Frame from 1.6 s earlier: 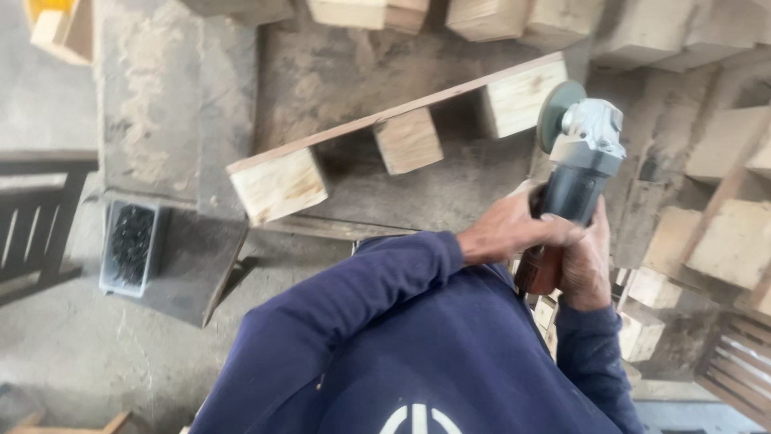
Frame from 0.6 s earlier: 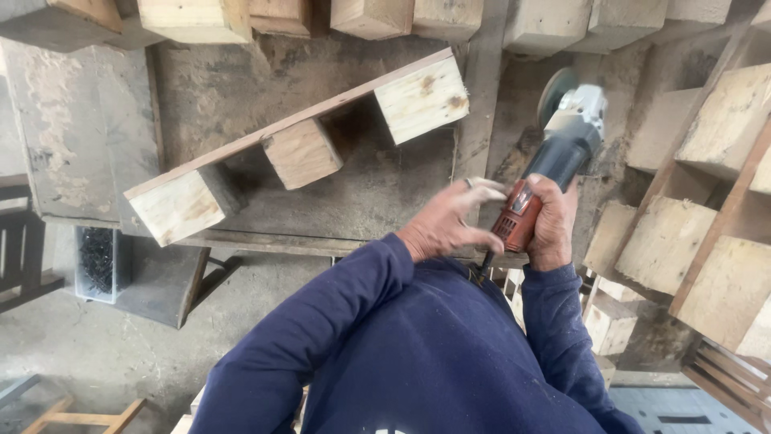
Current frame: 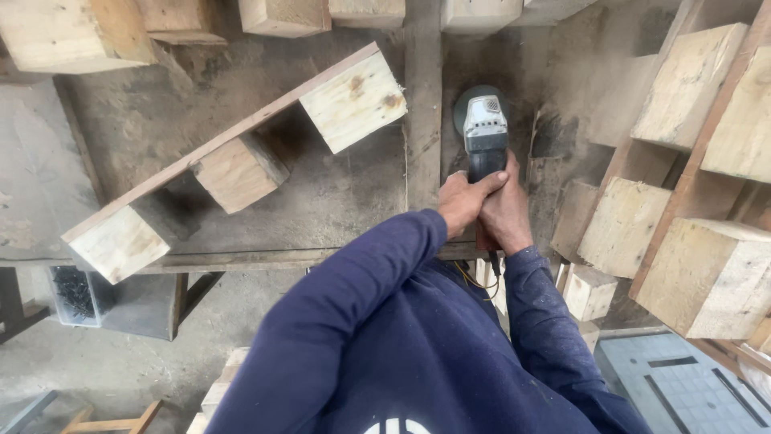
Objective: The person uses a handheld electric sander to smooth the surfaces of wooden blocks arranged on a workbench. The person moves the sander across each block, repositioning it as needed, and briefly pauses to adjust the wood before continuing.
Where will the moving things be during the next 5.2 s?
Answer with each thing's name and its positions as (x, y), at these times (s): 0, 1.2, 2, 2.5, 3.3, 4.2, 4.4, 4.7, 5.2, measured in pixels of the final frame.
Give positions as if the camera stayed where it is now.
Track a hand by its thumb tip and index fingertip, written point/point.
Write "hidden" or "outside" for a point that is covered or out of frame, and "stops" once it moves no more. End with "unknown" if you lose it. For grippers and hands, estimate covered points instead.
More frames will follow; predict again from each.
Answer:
orange and black angle grinder sander: (485, 160) (487, 154) (485, 147) (485, 152) (485, 131) stops
wooden plank with three blocks: (235, 166) (235, 166) (235, 166) (235, 166) (200, 104) (227, 153) (251, 152) (259, 182) (251, 162)
left hand: (503, 175)/(481, 185) (507, 172)/(485, 177) (506, 167)/(480, 171) (402, 143)/(353, 84) outside (75, 300)/(73, 285) (75, 300)/(39, 302) (180, 286)/(110, 239) (173, 273)/(96, 223)
right hand: (471, 183)/(506, 147) (465, 185)/(506, 146) (466, 178)/(504, 141) (463, 181)/(502, 143) (404, 191)/(441, 141) (212, 226)/(138, 181) (236, 214)/(171, 180) (252, 233)/(190, 204) (247, 215)/(170, 165)

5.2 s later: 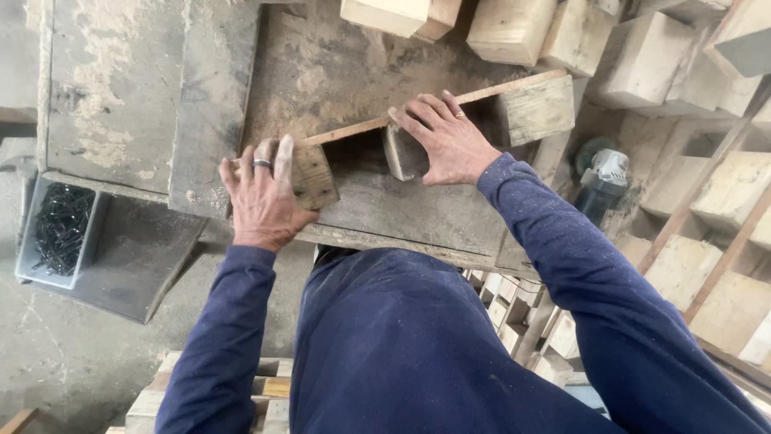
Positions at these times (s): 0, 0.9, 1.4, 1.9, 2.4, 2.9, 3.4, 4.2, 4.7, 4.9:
orange and black angle grinder sander: (599, 193) (599, 193) (599, 193) (599, 193) (599, 193) (599, 193) (609, 181) (606, 179) (400, 151) (391, 163)
wooden plank with three blocks: (416, 142) (419, 126) stops
left hand: (323, 219)/(287, 137) (357, 214)/(325, 150) (328, 300)/(332, 301) (337, 379)/(343, 374) (346, 389)/(343, 368) (335, 374)/(335, 373) (371, 342)/(375, 350) (517, 272)/(553, 230) (396, 260)/(403, 247) (389, 272)/(392, 257)
right hand: (427, 185)/(396, 112) (434, 213)/(434, 165) (531, 314)/(526, 311) (529, 338)/(521, 336) (534, 341)/(525, 334) (581, 277)/(587, 262) (580, 208)/(593, 201) (583, 225)/(556, 208) (395, 202)/(392, 185) (386, 207)/(382, 195)

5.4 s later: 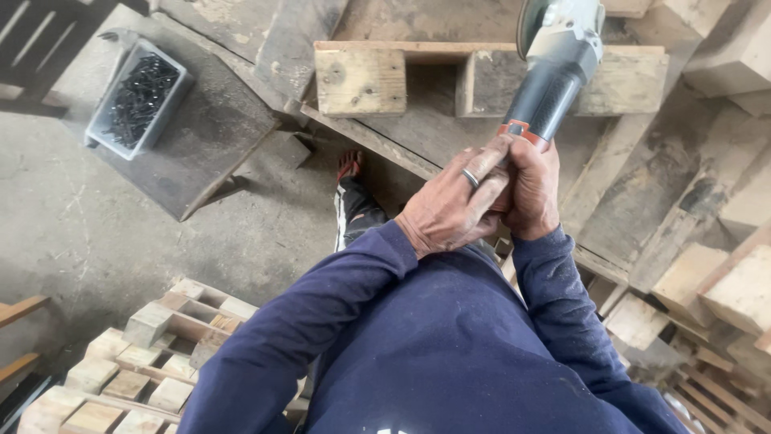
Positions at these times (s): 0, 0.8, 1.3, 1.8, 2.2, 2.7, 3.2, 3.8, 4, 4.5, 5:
orange and black angle grinder sander: (546, 94) (454, 161) (422, 163) (398, 162) (396, 164) (392, 152) (390, 124) (392, 131) (392, 127) (391, 120) (397, 145)
left hand: (494, 221)/(506, 176) (482, 174)/(479, 166) (447, 178)/(451, 170) (421, 171)/(428, 163) (422, 171)/(428, 161) (419, 150)/(424, 145) (414, 133)/(421, 132) (420, 139)/(425, 135) (418, 135)/(424, 134) (414, 131)/(423, 131) (421, 149)/(429, 143)
right hand: (515, 142)/(512, 131) (449, 218)/(468, 178) (419, 222)/(452, 163) (401, 218)/(430, 156) (406, 224)/(436, 155) (396, 211)/(430, 138) (390, 190)/(426, 120) (398, 200)/(433, 131) (397, 194)/(430, 125) (411, 190)/(423, 114) (428, 206)/(427, 129)

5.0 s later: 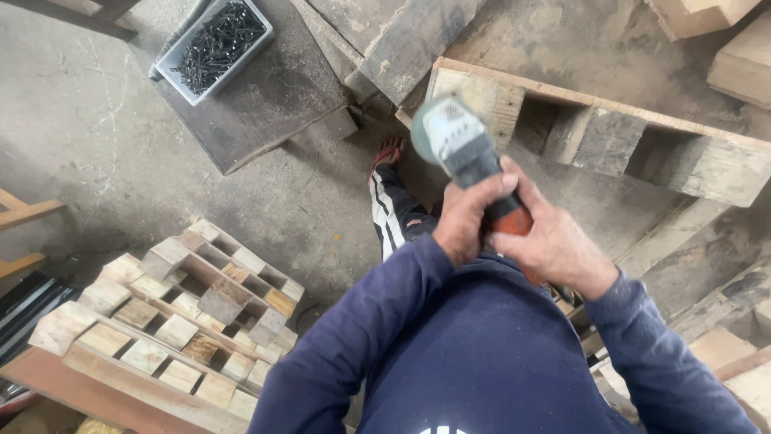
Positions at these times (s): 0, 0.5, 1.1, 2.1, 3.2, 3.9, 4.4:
orange and black angle grinder sander: (477, 169) (495, 195) (489, 202) (515, 204) (514, 193) (513, 193) (534, 198)
left hand: (505, 182)/(508, 174) (525, 207)/(522, 193) (519, 221)/(515, 205) (550, 228)/(543, 210) (544, 220)/(540, 206) (538, 219)/(537, 210) (561, 225)/(558, 217)
right hand: (495, 241)/(511, 159) (501, 259)/(526, 182) (494, 267)/(520, 196) (513, 265)/(548, 202) (500, 257)/(548, 199) (497, 259)/(546, 199) (516, 263)/(569, 206)

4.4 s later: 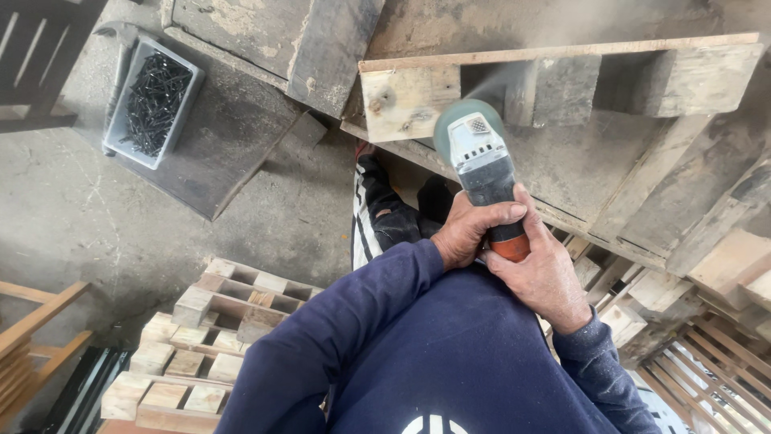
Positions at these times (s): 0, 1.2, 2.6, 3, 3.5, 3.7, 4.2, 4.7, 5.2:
orange and black angle grinder sander: (488, 183) (487, 171) (472, 148) (494, 154) (439, 137) (439, 134) (470, 141) (485, 146) (516, 155)
left hand: (517, 208)/(518, 195) (517, 190)/(517, 180) (502, 161)/(507, 155) (524, 170)/(524, 163) (470, 152)/(481, 144) (467, 146)/(479, 138) (502, 154)/(506, 149) (516, 160)/(519, 155) (547, 170)/(545, 162)
right hand: (485, 254)/(525, 183) (485, 241)/(524, 165) (479, 221)/(509, 137) (494, 226)/(534, 150) (453, 218)/(476, 130) (451, 212)/(473, 122) (476, 215)/(509, 132) (486, 218)/(524, 140) (505, 225)/(553, 150)

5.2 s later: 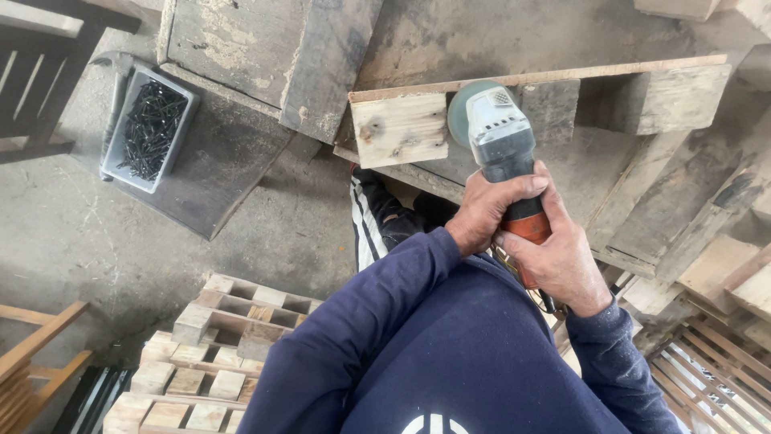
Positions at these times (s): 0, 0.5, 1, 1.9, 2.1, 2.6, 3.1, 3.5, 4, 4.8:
orange and black angle grinder sander: (506, 166) (481, 184) (475, 221) (462, 185) (432, 213) (414, 208) (446, 182) (456, 182) (468, 217) (382, 225)
left hand: (536, 181)/(534, 172) (511, 198)/(507, 187) (507, 238)/(502, 224) (487, 207)/(487, 195) (464, 224)/(465, 207) (444, 213)/(447, 199) (472, 203)/(475, 195) (482, 207)/(484, 199) (494, 239)/(490, 222) (411, 251)/(414, 233)
right hand: (498, 237)/(541, 161) (481, 252)/(514, 179) (477, 286)/(506, 215) (459, 259)/(495, 184) (441, 277)/(471, 197) (420, 270)/(450, 188) (437, 251)/(481, 180) (446, 253)/(492, 184) (448, 277)/(496, 215) (391, 296)/(418, 220)

